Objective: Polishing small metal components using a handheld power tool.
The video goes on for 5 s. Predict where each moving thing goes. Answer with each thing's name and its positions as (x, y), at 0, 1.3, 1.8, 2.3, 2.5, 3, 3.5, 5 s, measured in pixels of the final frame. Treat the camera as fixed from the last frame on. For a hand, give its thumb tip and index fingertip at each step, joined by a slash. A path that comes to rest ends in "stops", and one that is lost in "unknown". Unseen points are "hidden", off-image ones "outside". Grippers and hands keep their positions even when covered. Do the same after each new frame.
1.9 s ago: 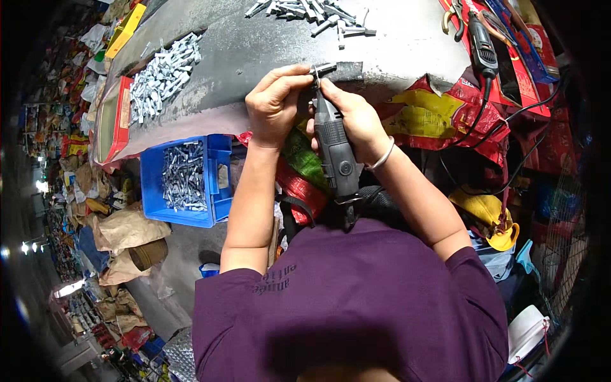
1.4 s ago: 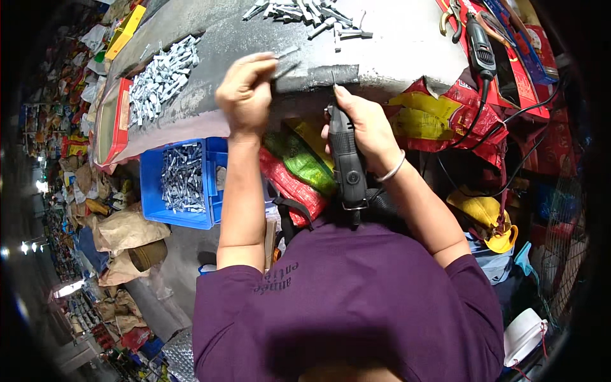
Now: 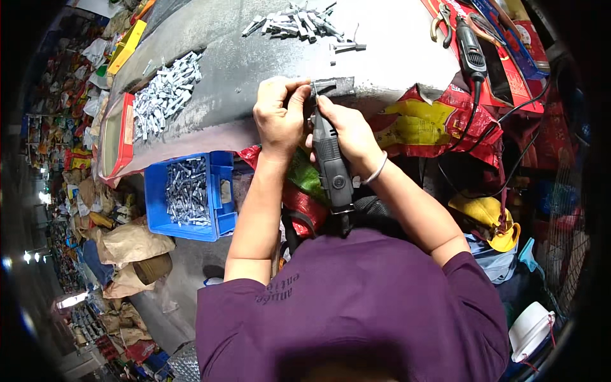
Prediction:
black handheld rotary tool: (330, 160) (334, 163) (347, 157) (352, 169) (362, 169) (348, 168) (333, 159) (349, 177)
small metal pin: (350, 47) (350, 47) (350, 47) (350, 47) (343, 57) (323, 87) (322, 84) hidden
left hand: (304, 91)/(304, 84) (305, 90)/(299, 92) (304, 89)/(298, 90) (330, 42)/(321, 27) (343, 41)/(349, 29) (305, 90)/(304, 87) (305, 89)/(304, 87) (288, 53)/(289, 45)
right hand: (323, 98)/(313, 123) (326, 101)/(317, 127) (337, 96)/(328, 123) (353, 105)/(339, 129) (365, 105)/(350, 127) (342, 105)/(331, 129) (326, 99)/(314, 123) (341, 113)/(331, 137)

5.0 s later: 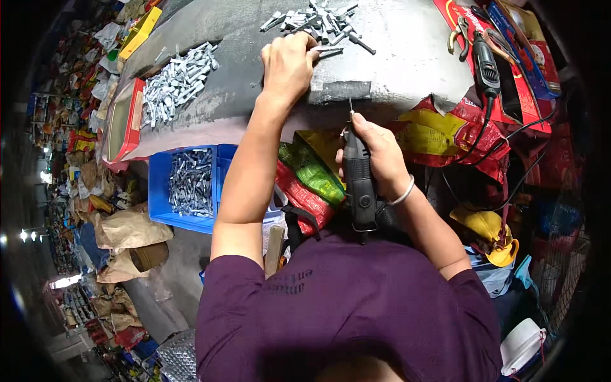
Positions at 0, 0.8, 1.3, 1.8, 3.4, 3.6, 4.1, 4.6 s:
black handheld rotary tool: (359, 180) (351, 165) (350, 167) (355, 161) (350, 166) (345, 165) (360, 171) (342, 163)
small metal pin: (327, 50) (342, 87) (338, 86) (336, 87) (254, 83) stops
left hand: (309, 51)/(310, 44) (322, 93)/(324, 85) (323, 85)/(321, 84) (323, 85)/(320, 87) (324, 94)/(328, 86) (324, 94)/(329, 87) (327, 88)/(328, 82) (327, 88)/(323, 86)
right hand: (357, 115)/(345, 139) (351, 102)/(337, 125) (350, 104)/(336, 128) (352, 98)/(340, 122) (349, 104)/(336, 127) (346, 102)/(333, 126) (359, 106)/(346, 130) (344, 100)/(331, 124)

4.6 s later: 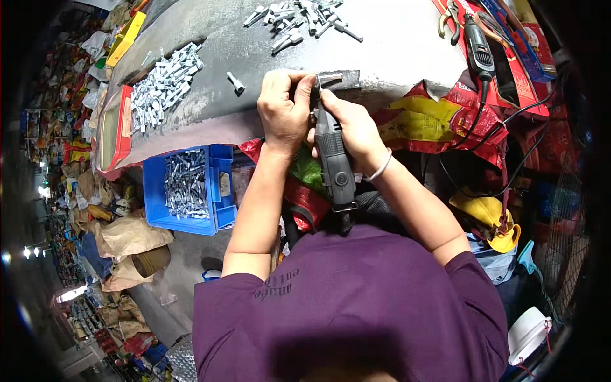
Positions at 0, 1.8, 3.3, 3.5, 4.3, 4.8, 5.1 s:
black handheld rotary tool: (333, 158) (351, 155) hidden (355, 168) (343, 157) (360, 164) (347, 159)
left hand: (312, 81)/(308, 80) (310, 85)/(309, 80) (312, 74)/(312, 64) (315, 78)/(315, 67) (315, 86)/(321, 79) (315, 77)/(318, 70) (312, 83)/(313, 79)
right hand: (330, 93)/(319, 118) (344, 90)/(328, 118) unknown

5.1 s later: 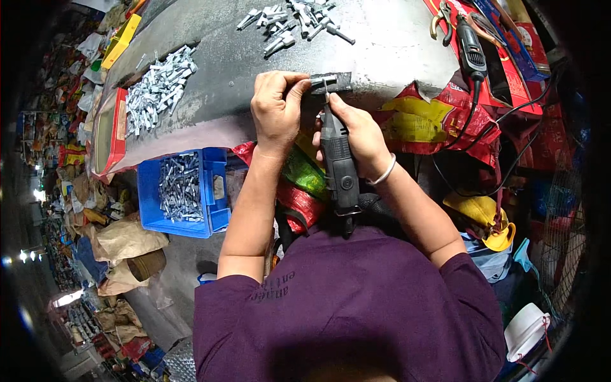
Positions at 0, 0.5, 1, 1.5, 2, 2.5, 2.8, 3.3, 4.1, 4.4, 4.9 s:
black handheld rotary tool: (339, 160) (346, 154) (339, 175) (346, 177) (348, 165) (333, 158) (350, 155) (345, 162) (352, 175) (344, 181) (347, 166)
small metal pin: hidden hidden hidden (265, 31) (323, 77) (325, 80) (323, 79) (325, 83) hidden hidden hidden
small metal pin: hidden hidden hidden hidden (274, 57) (274, 57) (274, 57) (274, 57) (274, 57) (292, 64) (322, 78)
left hand: (304, 86)/(305, 81) (304, 85)/(305, 83) (267, 10)/(259, 6) (259, 50)/(258, 40) (309, 90)/(311, 81) (304, 92)/(309, 83) (302, 91)/(307, 83) (308, 101)/(312, 100) (230, 67)/(230, 60) (285, 56)/(297, 48) (304, 93)/(308, 83)
right hand: (335, 95)/(321, 122) (342, 91)/(327, 118) (334, 114)/(324, 138) (342, 113)/(331, 137) (346, 101)/(333, 125) (326, 94)/(313, 120) (342, 92)/(331, 118) (337, 96)/(322, 126) (345, 106)/(334, 131) (337, 115)/(326, 139) (343, 100)/(329, 126)

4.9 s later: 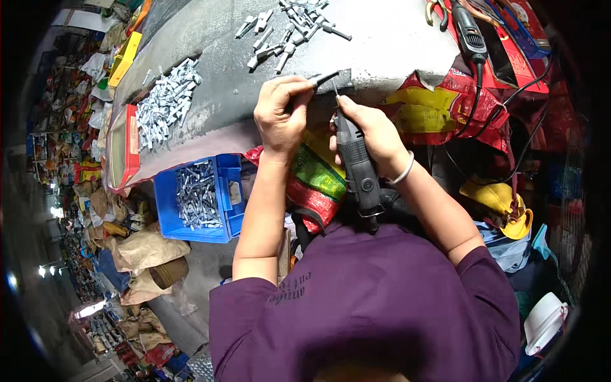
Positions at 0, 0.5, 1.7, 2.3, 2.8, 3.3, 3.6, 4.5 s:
black handheld rotary tool: (356, 164) (346, 154) (338, 163) (360, 171) (362, 165) (336, 158) (355, 155) (334, 158)
small metal pin: (284, 58) (284, 58) (284, 58) (284, 58) (305, 69) (324, 80) stops
left hand: (308, 95)/(310, 84) (308, 97)/(314, 85) (312, 84)/(307, 87) (202, 71)/(197, 70) (284, 74)/(285, 65) (304, 92)/(306, 83) (304, 92)/(306, 84) (305, 85)/(303, 84)
right hand: (346, 98)/(336, 126) (334, 90)/(322, 121) (328, 99)/(321, 126) (348, 107)/(341, 133) (355, 102)/(346, 128) (327, 95)/(317, 122) (342, 92)/(333, 120) (326, 93)/(317, 121)

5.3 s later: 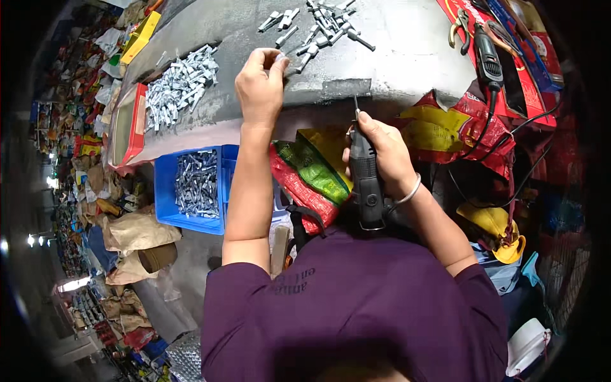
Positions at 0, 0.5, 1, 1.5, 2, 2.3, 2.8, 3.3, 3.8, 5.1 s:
black handheld rotary tool: (366, 179) (349, 164) (365, 171) (351, 163) (366, 177) (363, 184) (360, 168) (359, 159) (355, 164) (368, 171)
small metal pin: (282, 59) (343, 84) (342, 82) (343, 87) hidden hidden hidden hidden hidden hidden
small metal pin: (307, 58) (307, 58) (307, 58) (307, 58) (307, 58) (322, 67) (344, 83) (344, 83) (343, 85) hidden
small metal pin: (286, 36) (286, 36) (286, 36) (286, 36) (286, 36) (286, 36) (286, 36) (286, 36) (286, 36) (342, 83)
left hand: (290, 63)/(284, 58) (323, 91)/(326, 83) (325, 95)/(328, 88) (323, 102)/(330, 100) (248, 54)/(241, 47) (317, 41)/(307, 35) (326, 89)/(326, 83) (324, 88)/(325, 82) (323, 98)/(328, 93) (325, 96)/(328, 88)
right hand: (363, 114)/(350, 139) (346, 100)/(334, 128) (363, 104)/(350, 132) (348, 97)/(334, 128) (362, 110)/(349, 136) (362, 117)/(349, 141) (359, 103)/(347, 129) (359, 96)/(343, 121) (349, 101)/(338, 129) (365, 105)/(351, 131)

